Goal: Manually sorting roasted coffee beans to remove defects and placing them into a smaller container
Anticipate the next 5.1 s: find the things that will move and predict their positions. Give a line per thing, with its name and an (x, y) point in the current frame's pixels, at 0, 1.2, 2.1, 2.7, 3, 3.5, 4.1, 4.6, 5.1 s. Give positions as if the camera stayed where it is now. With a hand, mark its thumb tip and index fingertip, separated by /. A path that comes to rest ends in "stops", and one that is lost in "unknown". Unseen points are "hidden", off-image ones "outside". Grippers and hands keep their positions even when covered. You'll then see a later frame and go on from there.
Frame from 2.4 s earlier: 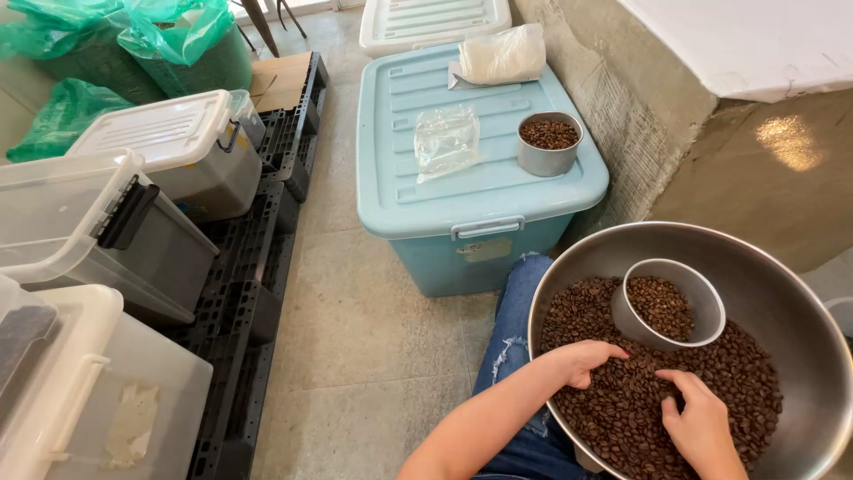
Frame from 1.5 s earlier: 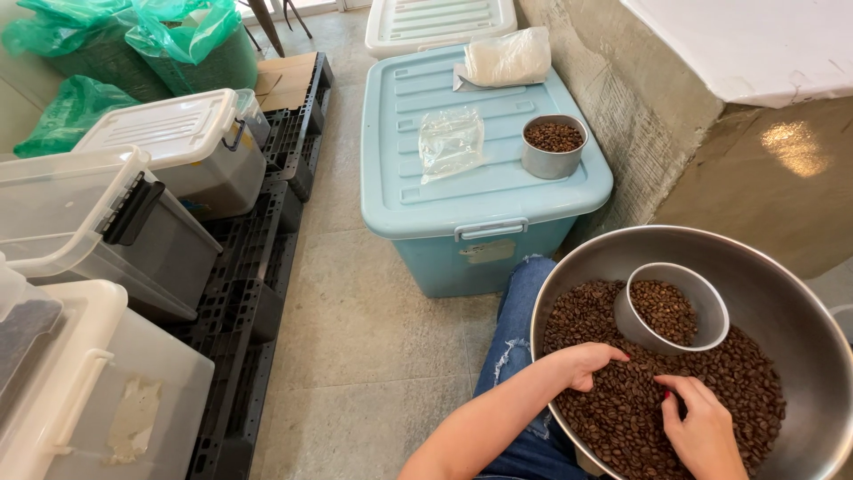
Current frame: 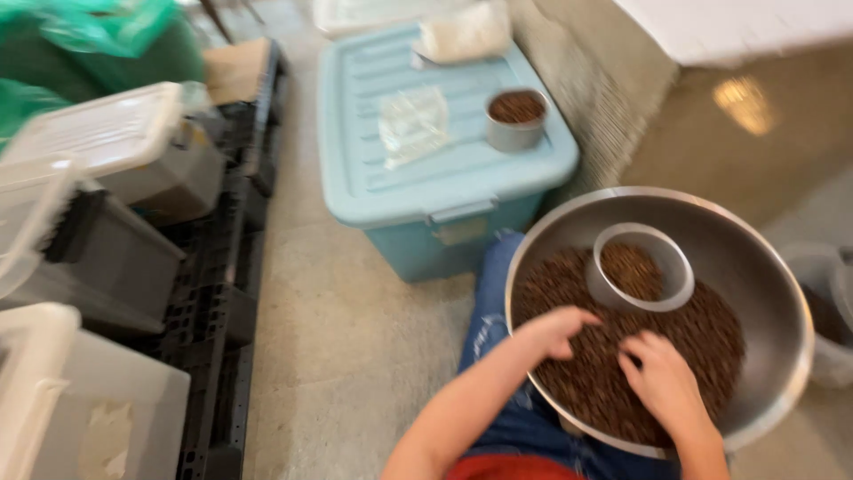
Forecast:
left hand: (605, 328)/(616, 334) (596, 309)/(599, 323) (590, 310)/(596, 326) (585, 311)/(595, 327) (591, 309)/(598, 324) stops
right hand: (621, 358)/(622, 350) (631, 336)/(628, 336) (614, 321)/(602, 315) (587, 327)/(585, 322) (604, 346)/(604, 346) (703, 322)/(697, 317) (699, 319)/(701, 321) (709, 315)/(693, 302) (733, 316)/(715, 304)

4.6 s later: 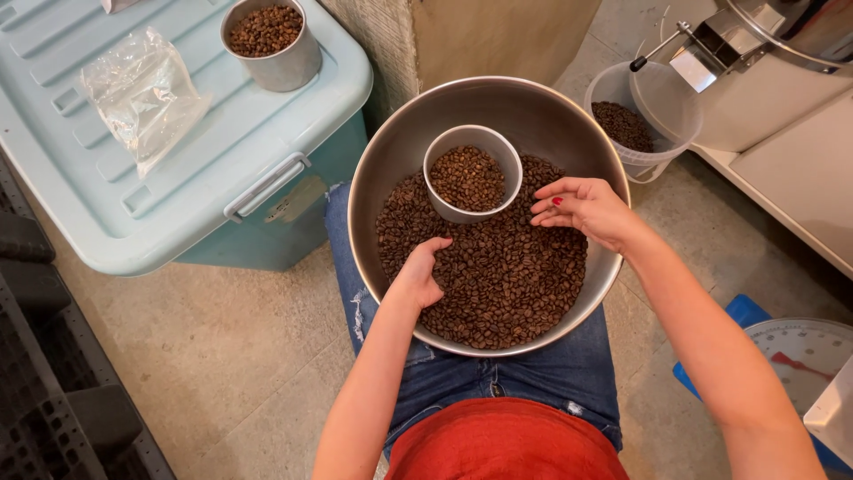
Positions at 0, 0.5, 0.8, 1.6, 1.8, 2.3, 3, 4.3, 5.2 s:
left hand: (453, 239)/(466, 249) (455, 240)/(467, 248) (454, 241)/(466, 249) (454, 241)/(466, 249) (455, 240)/(467, 248) (455, 239)/(468, 248) (454, 240)/(467, 248) (458, 238)/(468, 242) (467, 260)/(448, 261)
right hand: (552, 203)/(536, 195) (571, 193)/(554, 187) (567, 232)/(563, 236) (526, 246)/(513, 247) (524, 247)/(512, 248) (506, 178)/(499, 179) (503, 231)/(492, 233) (493, 346)/(465, 337) (536, 251)/(521, 207)

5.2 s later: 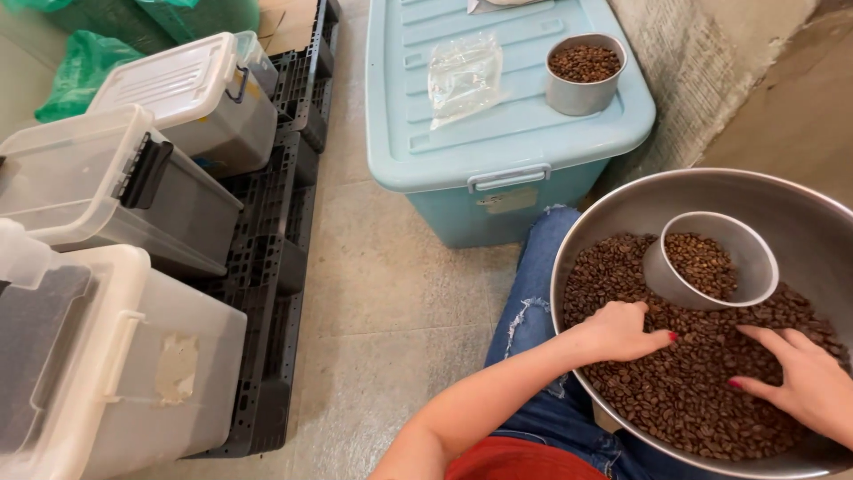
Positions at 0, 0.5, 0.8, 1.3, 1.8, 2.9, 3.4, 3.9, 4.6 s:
left hand: (674, 333)/(642, 324) (696, 300)/(677, 318) (669, 301)/(665, 322) (669, 310)/(665, 327) (664, 307)/(665, 326) (702, 294)/(658, 309) (667, 302)/(656, 321) (684, 288)/(662, 304) (647, 299)/(660, 323)
right hand: (733, 380)/(741, 327) (691, 367)/(705, 313) (715, 364)/(702, 307) (731, 352)/(718, 340) (675, 351)/(674, 343) (677, 334)/(664, 322) (656, 326)/(647, 323) (727, 240)/(720, 230) (651, 322)/(643, 317)

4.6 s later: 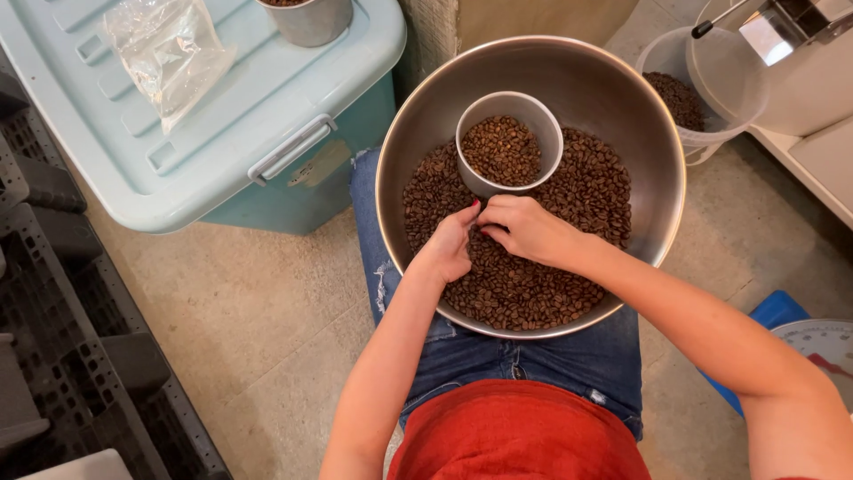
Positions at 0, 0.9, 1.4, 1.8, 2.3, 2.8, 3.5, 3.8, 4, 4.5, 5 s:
left hand: (477, 201)/(498, 216) (473, 207)/(495, 221) (514, 189)/(501, 211) (512, 194)/(498, 215) (505, 200)/(498, 218) (507, 196)/(492, 219) (498, 204)/(493, 220) stops
right hand: (485, 228)/(477, 227) (585, 184)/(566, 182) (536, 201)/(540, 198) (581, 210)/(560, 202) (577, 223)/(562, 206) (576, 226)/(562, 215) (558, 217)/(550, 211) (560, 215)/(552, 213) (564, 213)/(556, 210) (544, 221)/(533, 218) (545, 223)/(543, 224)

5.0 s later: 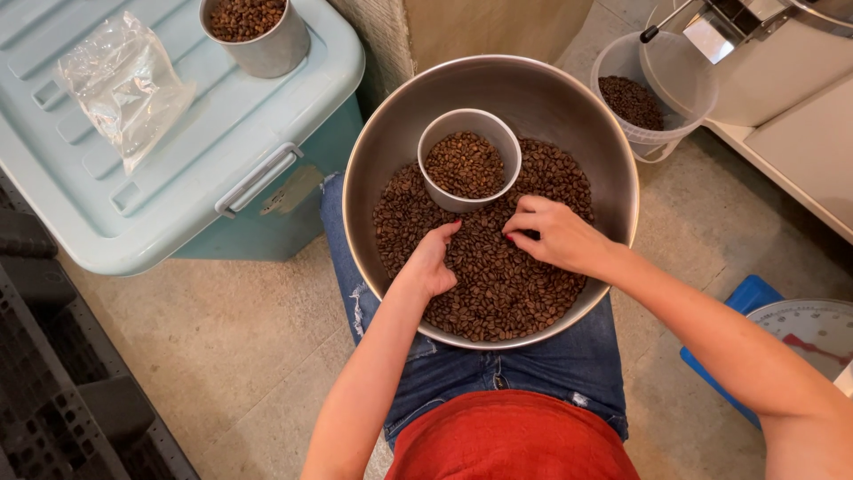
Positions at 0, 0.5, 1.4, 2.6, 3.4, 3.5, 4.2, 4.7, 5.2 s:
right hand: (511, 232)/(509, 234) (522, 194)/(505, 193) (524, 256)/(514, 248) (540, 244)/(527, 243) (509, 272)/(497, 282) (496, 283)/(488, 279) (534, 242)/(528, 257) (505, 259)/(493, 258) (534, 248)/(521, 261)

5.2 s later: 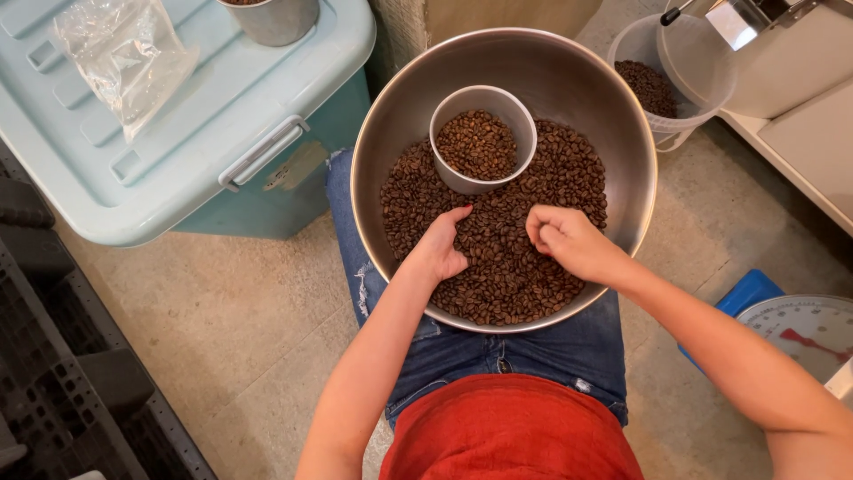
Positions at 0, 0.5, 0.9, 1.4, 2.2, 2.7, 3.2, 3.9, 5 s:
large stainless steel bowl: (504, 180) (504, 180) (504, 180) (504, 180) (504, 180) (504, 180) (514, 190) (531, 157) (531, 157)
left hand: (477, 204)/(491, 217) (476, 203)/(490, 216) (477, 202)/(490, 216) (476, 201)/(491, 217) (490, 208)/(487, 206) (450, 216)/(460, 192) (425, 228)/(427, 194) (492, 265)/(454, 217) (490, 205)/(501, 200)
right hand: (545, 232)/(531, 244) (545, 221)/(532, 226) (528, 254)/(516, 256) (495, 271)/(483, 271) (492, 191)/(484, 196) (480, 147)/(472, 118) (636, 179)/(639, 164) (524, 225)/(534, 169) (525, 219)/(519, 184)

